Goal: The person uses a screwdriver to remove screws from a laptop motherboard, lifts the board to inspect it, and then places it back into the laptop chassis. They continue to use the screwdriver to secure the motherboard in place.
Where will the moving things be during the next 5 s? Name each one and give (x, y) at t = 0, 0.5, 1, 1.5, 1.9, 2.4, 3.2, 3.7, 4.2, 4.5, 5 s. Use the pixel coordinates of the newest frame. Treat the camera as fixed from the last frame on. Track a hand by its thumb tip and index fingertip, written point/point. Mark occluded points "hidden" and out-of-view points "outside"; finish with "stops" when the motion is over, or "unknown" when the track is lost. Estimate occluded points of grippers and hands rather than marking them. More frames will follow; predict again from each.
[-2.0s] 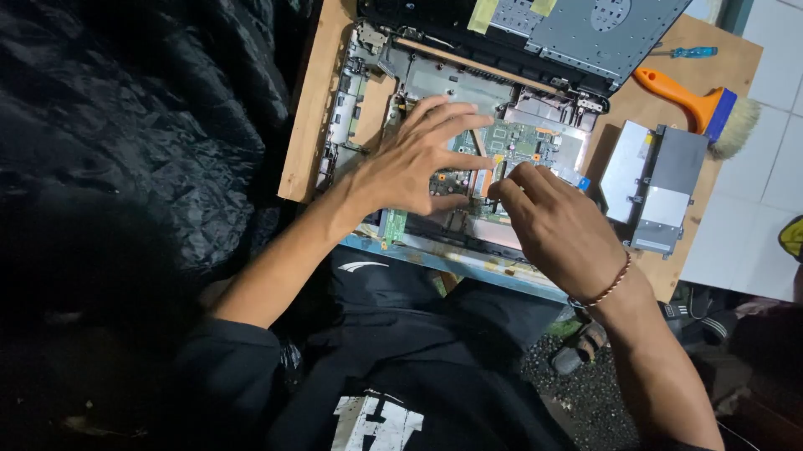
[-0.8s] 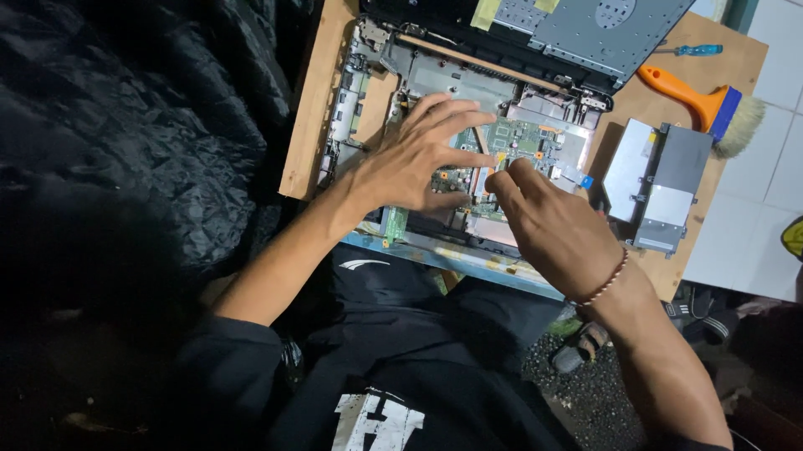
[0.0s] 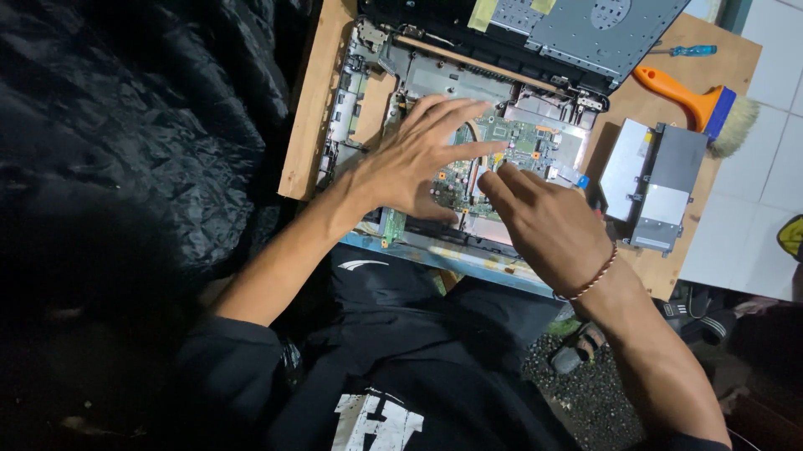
thin yellow-green screwdriver: hidden hidden hidden hidden (503, 200) (521, 197) (509, 201) stops
left hand: (466, 235)/(507, 149) (461, 227)/(506, 149) (448, 220)/(504, 151) (441, 215)/(506, 150) (450, 215)/(503, 151) (453, 215)/(505, 151) (466, 222)/(501, 150) (469, 223)/(501, 150) (453, 212)/(498, 150) (453, 211)/(498, 151) (465, 220)/(500, 150)
right hand: (522, 207)/(486, 184) (526, 201)/(500, 178) (506, 208)/(491, 197) (509, 210)/(498, 199) (516, 205)/(506, 196) (529, 208)/(515, 195) (512, 200)/(513, 183) (510, 207)/(514, 191) (506, 206)/(512, 189) (516, 208)/(510, 199) (512, 207)/(506, 192)

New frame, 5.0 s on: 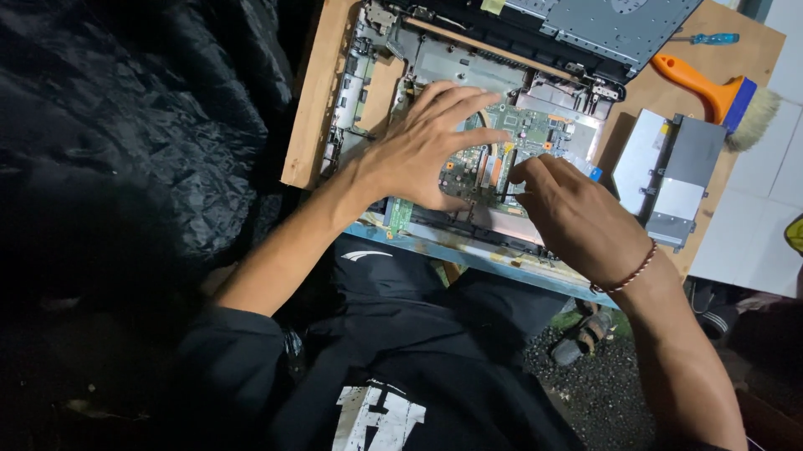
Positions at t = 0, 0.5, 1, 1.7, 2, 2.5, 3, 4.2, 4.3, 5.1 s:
left hand: (472, 211)/(511, 139) (470, 209)/(511, 139) (474, 212)/(510, 140) (466, 207)/(509, 140) (464, 207)/(509, 138) (454, 199)/(508, 138) (469, 210)/(509, 138) (469, 212)/(509, 137) (468, 212)/(509, 136) (460, 199)/(508, 138)
right hand: (522, 199)/(516, 183) (514, 196)/(524, 178) (536, 188)/(533, 184) (526, 194)/(516, 192) (518, 199)/(524, 185) (522, 199)/(519, 185) (524, 195)/(513, 186) (512, 193)/(519, 178) (514, 191)/(524, 176) (501, 195)/(514, 169)

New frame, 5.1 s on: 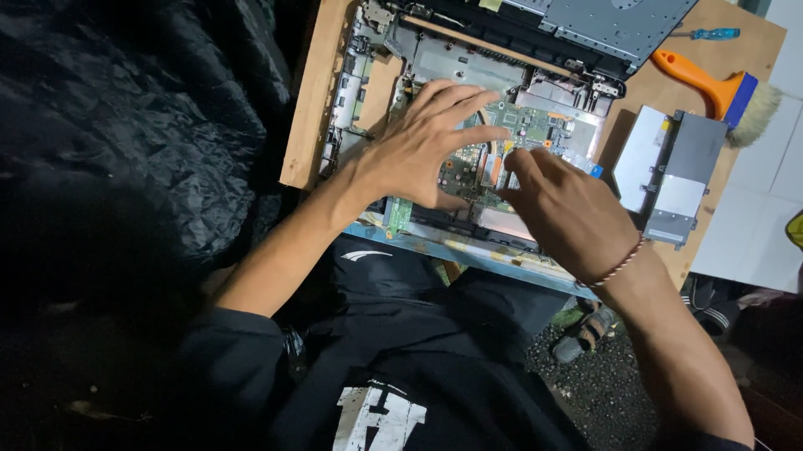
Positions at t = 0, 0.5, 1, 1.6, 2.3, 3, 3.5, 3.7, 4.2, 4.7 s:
thin yellow-green screwdriver: hidden hidden hidden hidden hidden (506, 192) (588, 141) (565, 183) (509, 206) (520, 209)
left hand: (460, 198)/(508, 136) (480, 211)/(508, 134) (472, 212)/(509, 132) (478, 217)/(510, 131) (468, 210)/(509, 130) (469, 211)/(510, 129) (469, 211)/(508, 128) (468, 208)/(509, 129) (467, 207)/(510, 131) (475, 212)/(516, 126)
right hand: (501, 194)/(514, 167) (503, 193)/(505, 172) (506, 190)/(507, 175) (510, 186)/(505, 174) (516, 189)/(512, 177) (514, 194)/(524, 178) (593, 179)/(568, 159) (548, 208)/(541, 180) (497, 221)/(497, 194) (503, 222)/(503, 199)

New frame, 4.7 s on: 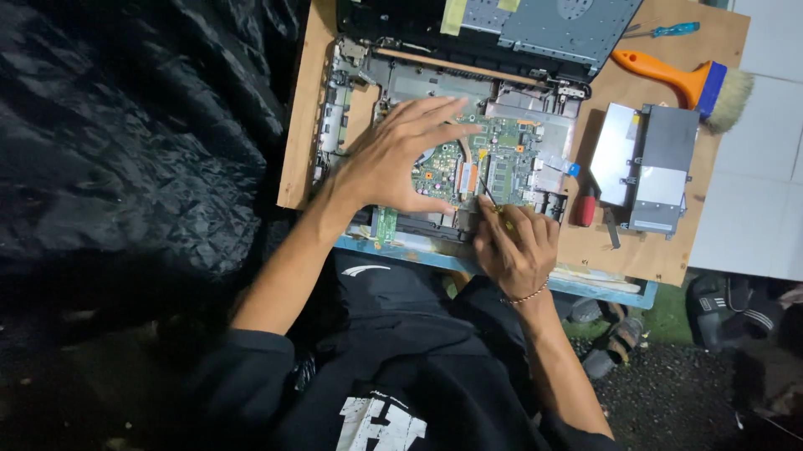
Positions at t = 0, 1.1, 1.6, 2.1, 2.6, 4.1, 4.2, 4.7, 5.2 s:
green laptop motherboard with fan: (459, 164) (459, 164) (459, 164) (459, 164) (459, 164) (448, 108) (469, 84) (464, 110) (445, 125)
thin yellow-green screwdriver: (497, 209) (514, 206) (522, 206) (527, 209) (531, 206) (566, 205) (568, 207) (562, 204) (553, 203)
left hand: (453, 215)/(480, 133) (437, 223)/(399, 148) (425, 219)/(390, 150) (421, 218)/(388, 156) (420, 214)/(386, 156) (449, 184)/(502, 50) (453, 155)/(542, 64) (440, 77)/(494, 98) (400, 89)/(455, 104)
right hand: (483, 223)/(480, 202) (497, 221)/(496, 207) (507, 220)/(503, 207) (511, 221)/(508, 207) (515, 220)/(511, 206) (523, 212)/(564, 188) (522, 213)/(564, 190) (522, 213)/(559, 187) (517, 213)/(544, 187)

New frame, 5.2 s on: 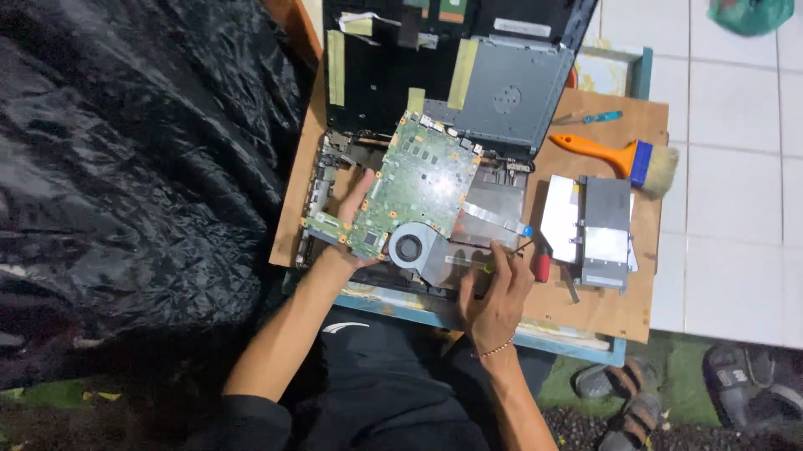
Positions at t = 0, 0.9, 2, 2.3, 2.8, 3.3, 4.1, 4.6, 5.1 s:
thin yellow-green screwdriver: (504, 258) (497, 246) (490, 259) (484, 259) (488, 275) (495, 263) (501, 256) stops
left hand: (371, 167)/(420, 177) (389, 234)/(392, 241) (423, 245)/(428, 211) (424, 227)/(405, 181) (434, 239)/(423, 202) (438, 237)/(426, 203) (438, 241)/(423, 210) (441, 244)/(423, 214) (444, 249)/(422, 218)
right hand: (476, 268)/(495, 244) (482, 263)/(475, 249) (487, 261)/(472, 267) stops

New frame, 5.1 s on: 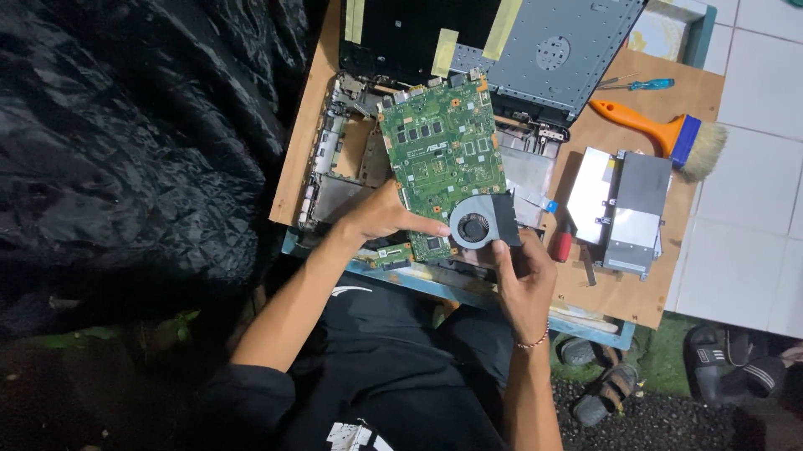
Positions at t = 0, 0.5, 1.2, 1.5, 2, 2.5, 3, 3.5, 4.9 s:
green laptop motherboard with fan: (445, 167) (441, 166) (350, 96) (426, 191) (432, 190) (432, 187) (427, 186) stops
thin yellow-green screwdriver: (527, 231) (526, 234) (518, 220) (518, 219) (519, 219) (519, 218) (517, 224) (511, 223) (508, 223)
left hand: (464, 222)/(438, 184) (471, 222)/(444, 188) (412, 159)/(391, 129) (432, 170)/(433, 134) (416, 145)/(436, 141) (391, 140)/(435, 139) (359, 167)/(431, 145) (353, 150)/(423, 114) (388, 165)/(394, 139)
right hand: (501, 241)/(494, 239) (492, 241)/(488, 237) (501, 236)/(494, 219) (500, 237)/(493, 222) (529, 239)/(497, 226) (486, 237)/(497, 221) (484, 233)/(497, 212) (477, 237)/(489, 217) (483, 233)/(486, 220)

